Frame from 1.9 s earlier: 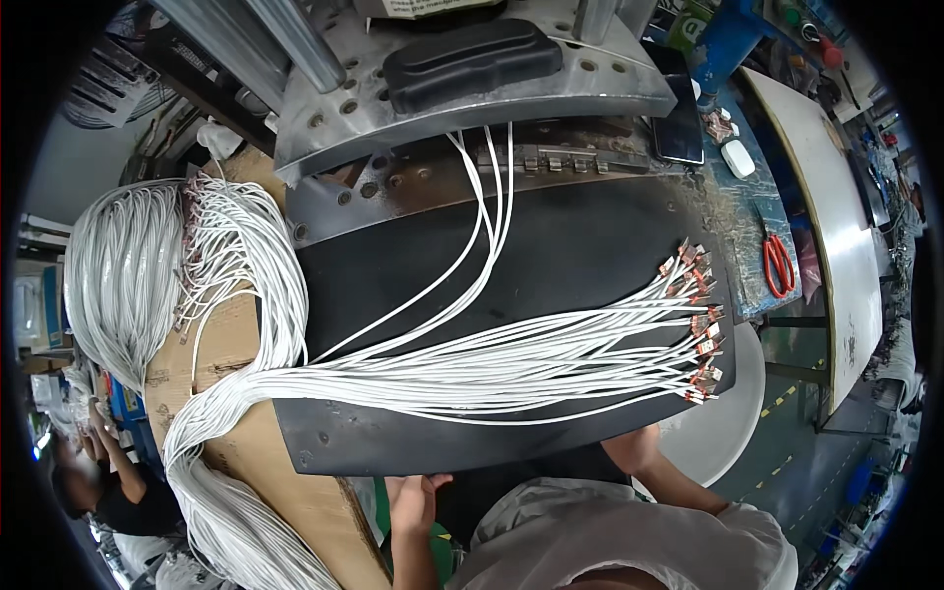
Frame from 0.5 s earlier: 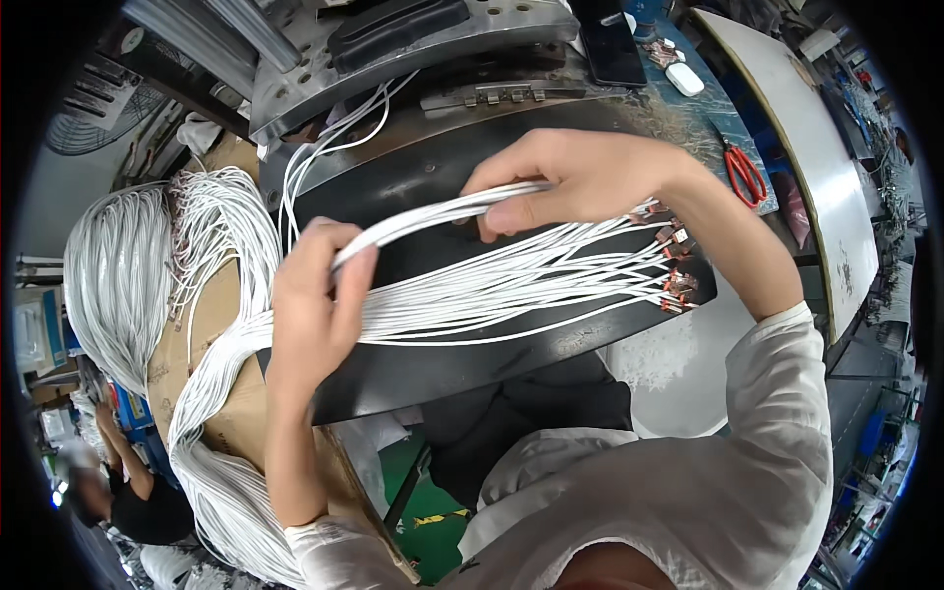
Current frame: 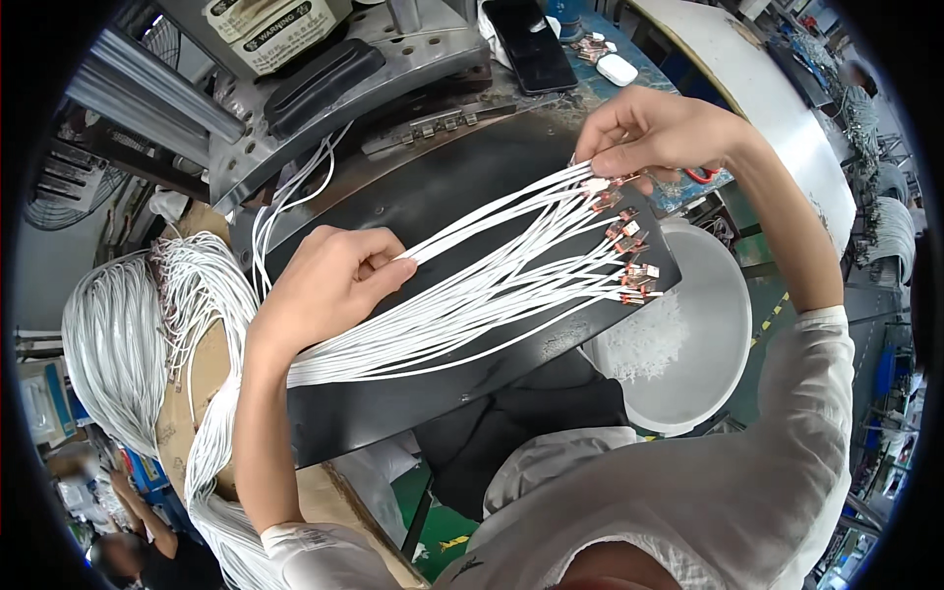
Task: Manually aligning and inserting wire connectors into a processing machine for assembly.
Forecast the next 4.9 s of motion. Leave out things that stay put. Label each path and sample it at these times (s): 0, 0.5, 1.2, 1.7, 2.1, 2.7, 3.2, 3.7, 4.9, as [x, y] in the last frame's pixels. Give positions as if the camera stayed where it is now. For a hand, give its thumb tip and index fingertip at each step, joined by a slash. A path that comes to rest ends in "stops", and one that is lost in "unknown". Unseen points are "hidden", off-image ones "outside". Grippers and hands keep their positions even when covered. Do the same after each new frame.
metal connector jig bar: [438, 127] [438, 127] [438, 127] [438, 127] [434, 143] [418, 170] [418, 168] [426, 181] [464, 176]
bunch of four white cables: [479, 218] [512, 201] [497, 215] [484, 308] [465, 305] [469, 312] [465, 314] [472, 317] [495, 284]
left hand: [402, 268]/[389, 276] [516, 233]/[516, 225] [497, 248]/[491, 217] [487, 221]/[502, 218] [450, 223]/[459, 209] [462, 210]/[459, 201] [456, 209]/[460, 218] [439, 209]/[463, 226] [362, 142]/[349, 115]
right hand: [597, 168]/[592, 175] [617, 155]/[596, 151] [582, 176]/[590, 187] [431, 207]/[433, 213] [463, 154]/[460, 126] [440, 167]/[446, 190] [440, 164]/[439, 181] [454, 213]/[440, 192] [388, 44]/[382, 30]

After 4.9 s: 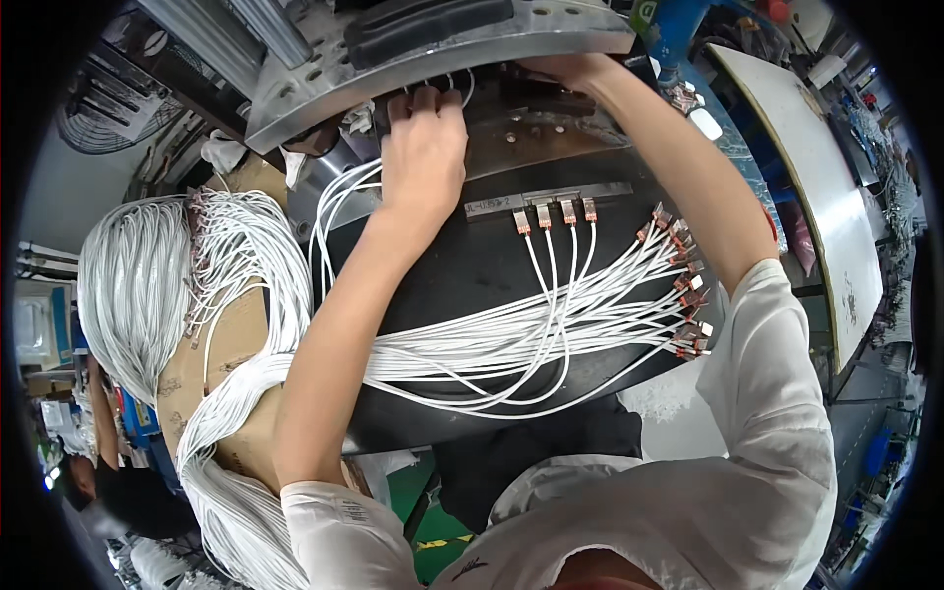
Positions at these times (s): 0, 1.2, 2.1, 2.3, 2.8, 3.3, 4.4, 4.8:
bunch of four white cables: [342, 189] [289, 249] hidden hidden hidden hidden hidden hidden
bunch of four white cables: [558, 310] [559, 300] [465, 237] [461, 237] [453, 235] stops
left hand: [452, 139]/[445, 107] [550, 229]/[530, 191] [488, 114]/[469, 133] [488, 119]/[461, 128] [449, 504]/[490, 471] [417, 441]/[431, 435] [456, 415]/[453, 390] [449, 421]/[444, 391]
right hand: [493, 45]/[488, 29] [619, 199]/[605, 173] [501, 38]/[502, 14] [481, 52]/[477, 22] [629, 467]/[600, 452] [643, 378]/[609, 370] [571, 405]/[553, 406] [566, 398]/[551, 399]

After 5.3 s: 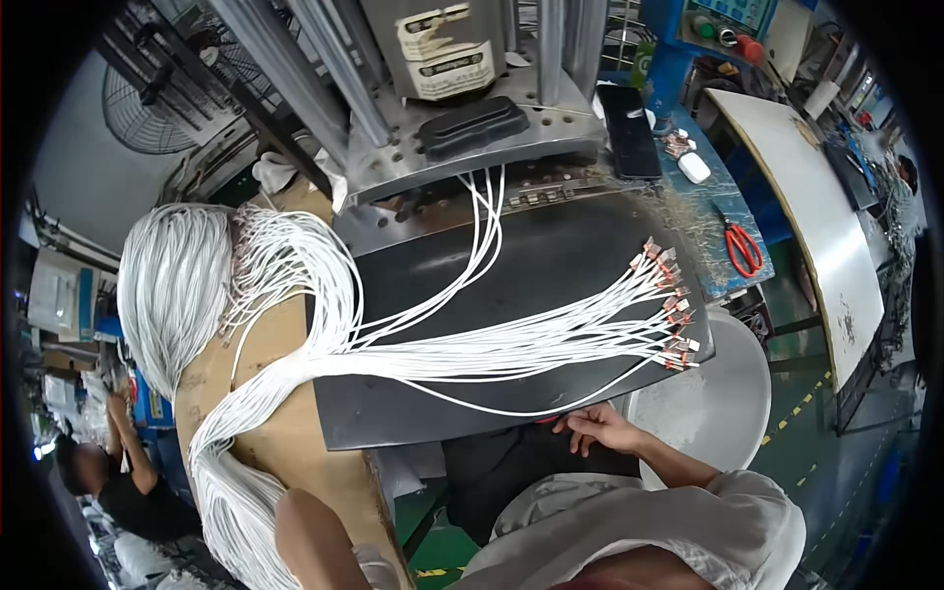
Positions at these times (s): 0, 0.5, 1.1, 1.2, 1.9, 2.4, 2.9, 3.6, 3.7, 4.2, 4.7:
metal connector jig bar: [537, 195] [537, 195] [537, 195] [537, 195] [537, 195] [537, 195] [530, 200] [524, 217] [535, 214] [545, 214] [541, 222]
bunch of four white cables: [476, 263] [478, 242] [371, 228] stops
bunch of four white cables: hidden hidden [490, 285] [517, 308] [530, 263] [647, 267] [533, 339] [543, 332] [540, 337] [551, 328] [551, 333]
left hand: [452, 428]/[451, 400] [482, 278]/[483, 258] [451, 312]/[449, 296] [466, 342]/[460, 321] [483, 305]/[470, 327] [650, 282]/[653, 293] [543, 267]/[553, 263] [549, 258]/[546, 263] [547, 262]/[543, 275] [545, 258]/[551, 272] [546, 253]/[555, 270]
right hand: [570, 422]/[557, 423] [593, 414]/[555, 357] [565, 341]/[538, 303] [574, 309]/[561, 296] [633, 291]/[623, 278] [673, 186]/[648, 219] [561, 213]/[565, 190] [551, 228]/[542, 241] [561, 224]/[552, 237] [564, 226]/[556, 236] [560, 232]/[551, 233]

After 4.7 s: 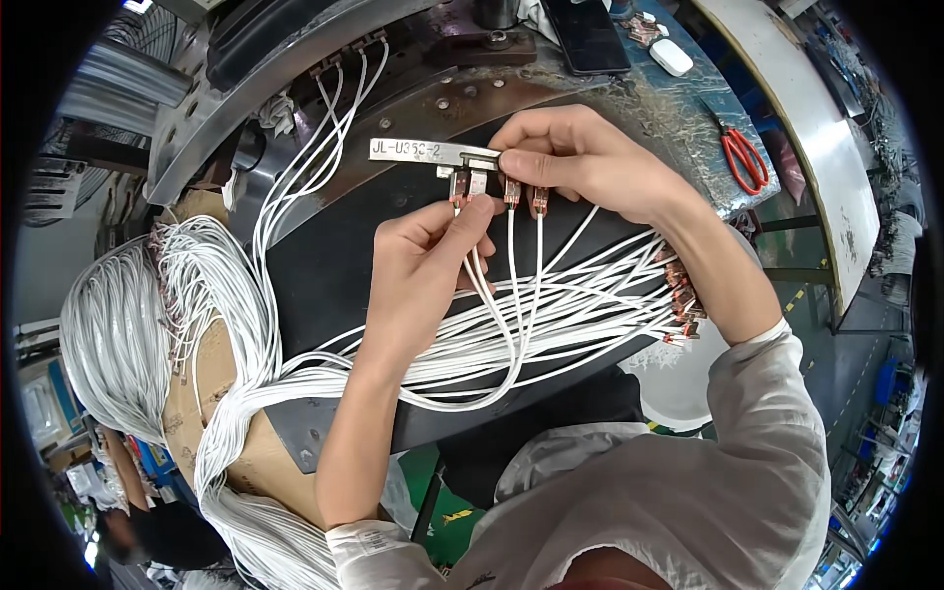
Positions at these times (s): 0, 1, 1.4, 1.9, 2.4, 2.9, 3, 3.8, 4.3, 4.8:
metal connector jig bar: [465, 158] [487, 162] [483, 148] [483, 148] [481, 145] hidden hidden hidden hidden hidden
bunch of four white cables: [274, 206] [274, 206] [288, 206] [205, 279] hidden hidden hidden hidden hidden hidden
bunch of four white cables: [509, 307] [539, 258] [538, 249] [538, 249] [534, 221] [412, 218] stops
left hand: [482, 199]/[502, 215] [430, 196]/[416, 198] [388, 98]/[374, 84] [173, 274]/[153, 255] [574, 270]/[521, 219] [434, 89]/[416, 105] [408, 92]/[393, 105] [490, 523]/[498, 455] [418, 436]/[396, 423] [441, 453]/[446, 448]
right hand: [497, 166]/[485, 167] [506, 162]/[483, 141] [421, 17]/outside [516, 85]/[517, 70] [566, 131]/[555, 107] [422, 8]/outside [425, 6]/outside [667, 483]/[618, 473] [647, 336]/[619, 318] [617, 385]/[592, 376]

